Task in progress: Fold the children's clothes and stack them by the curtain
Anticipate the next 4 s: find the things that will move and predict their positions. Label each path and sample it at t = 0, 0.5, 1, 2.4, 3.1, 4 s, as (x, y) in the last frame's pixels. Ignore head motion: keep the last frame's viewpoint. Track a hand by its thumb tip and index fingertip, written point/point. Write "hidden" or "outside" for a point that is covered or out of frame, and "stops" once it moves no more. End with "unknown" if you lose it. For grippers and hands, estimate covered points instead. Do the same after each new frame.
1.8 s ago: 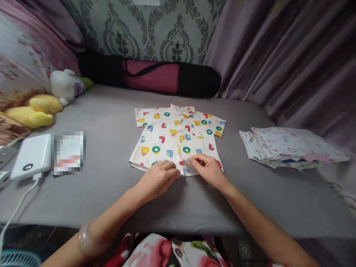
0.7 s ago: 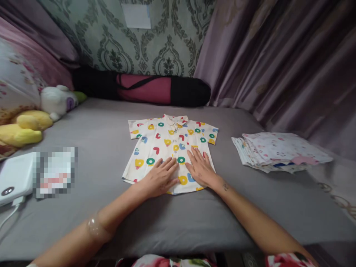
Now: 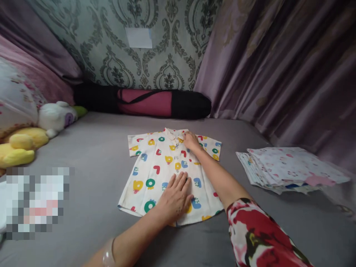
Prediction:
left hand: (193, 197)/(191, 180) (194, 198)/(191, 181) (194, 200)/(191, 181) (191, 199)/(186, 177) (213, 154)/(211, 156) unknown
right hand: (184, 136)/(184, 134) (174, 137)/(180, 131) (161, 139)/(164, 131) (195, 182)/(195, 167) (220, 184)/(218, 187) (213, 196)/(213, 197)

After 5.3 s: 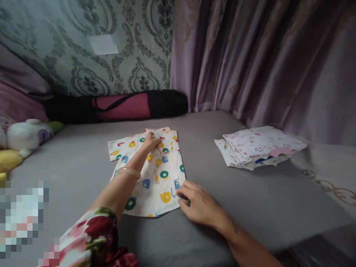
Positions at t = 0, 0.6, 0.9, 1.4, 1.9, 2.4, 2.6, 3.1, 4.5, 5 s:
white children's shirt with colorful letters: (151, 169) (146, 170) (146, 170) (146, 170) (146, 170) (146, 170) (146, 170) (146, 170) (139, 174) (145, 173)
left hand: (162, 140)/(156, 135) (183, 187)/(183, 177) (183, 195)/(186, 179) (183, 205)/(190, 189) (156, 177)/(160, 170) (140, 170)/(142, 166) (139, 170)/(142, 167) (112, 180)/(112, 179) (107, 190)/(108, 193) (115, 184)/(115, 187)
right hand: (183, 199)/(177, 200) (164, 143)/(165, 137) (160, 138)/(165, 131) (160, 138)/(164, 131) (162, 145)/(164, 138) (167, 160)/(172, 150) (168, 167)/(172, 154) (168, 187)/(172, 169) unknown

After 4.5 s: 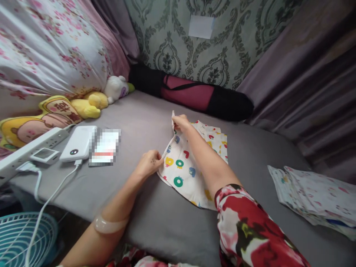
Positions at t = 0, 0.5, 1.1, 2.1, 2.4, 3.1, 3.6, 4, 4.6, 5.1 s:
white children's shirt with colorful letters: (192, 162) (200, 165) (206, 166) (202, 165) (205, 165) stops
left hand: (162, 160)/(161, 163) (178, 161)/(174, 163) (184, 167)/(184, 167) (181, 171)/(183, 171) (188, 177)/(193, 168) (189, 181)/(194, 170) (189, 180)/(193, 173) (188, 179)/(192, 172) (187, 179)/(192, 174) (178, 160)/(180, 161)

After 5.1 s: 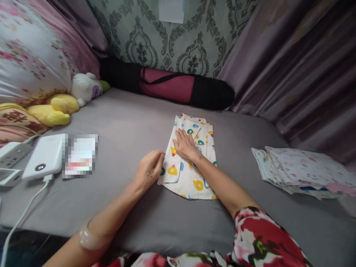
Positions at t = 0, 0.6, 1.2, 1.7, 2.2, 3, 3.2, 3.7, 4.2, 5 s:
white children's shirt with colorful letters: (191, 156) (191, 156) (191, 156) (191, 156) (191, 156) (194, 156) (194, 149) (193, 147) stops
left hand: (163, 157)/(166, 157) (154, 150)/(157, 151) (178, 184)/(181, 168) (177, 196)/(180, 184) (175, 189)/(174, 189) (168, 174)/(172, 171) (171, 164)/(170, 163) (171, 158)/(170, 150) (174, 158)/(176, 148) (188, 178)/(193, 164)
right hand: (175, 139)/(177, 130) (163, 156)/(167, 144) (194, 183)/(201, 166) (205, 207)/(201, 184) (208, 200)/(201, 190) (222, 189)/(210, 180) (220, 176)/(213, 169) (215, 170)/(214, 157) (213, 171)/(208, 160) (196, 182)/(192, 165)

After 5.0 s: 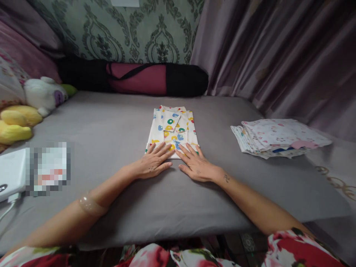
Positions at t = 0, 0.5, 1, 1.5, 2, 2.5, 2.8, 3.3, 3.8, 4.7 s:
left hand: (171, 164)/(176, 151) (171, 154)/(170, 140) (170, 154)/(172, 139) (158, 146)/(160, 135) (153, 142)/(154, 134) (148, 139)/(151, 131) (143, 135)/(146, 129) (160, 147)/(163, 135) unknown
right hand: (179, 166)/(175, 151) (177, 160)/(168, 148) (180, 154)/(171, 143) (175, 155)/(164, 145) (166, 157)/(155, 148) (153, 161)/(144, 152) (146, 162)/(136, 155) (177, 152)/(172, 139) (183, 156)/(178, 143) (181, 161)/(176, 147)

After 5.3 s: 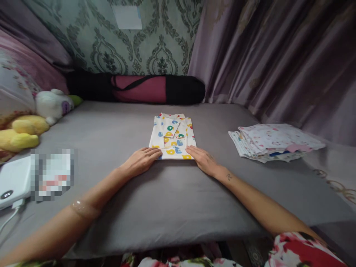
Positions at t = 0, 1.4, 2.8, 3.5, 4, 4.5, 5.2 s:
white children's shirt with colorful letters: (172, 138) (173, 147) stops
left hand: (156, 159)/(164, 155) (151, 140)/(152, 143) (154, 134)/(150, 135) (152, 150)/(149, 147) (151, 150)/(150, 150) (173, 148)/(171, 139) (168, 139)/(170, 137)
right hand: (196, 156)/(184, 150) (194, 139)/(192, 141) (192, 132)/(194, 134) (194, 148)/(196, 144) (197, 150)/(197, 150) (174, 146)/(174, 137) (173, 140)/(172, 134)

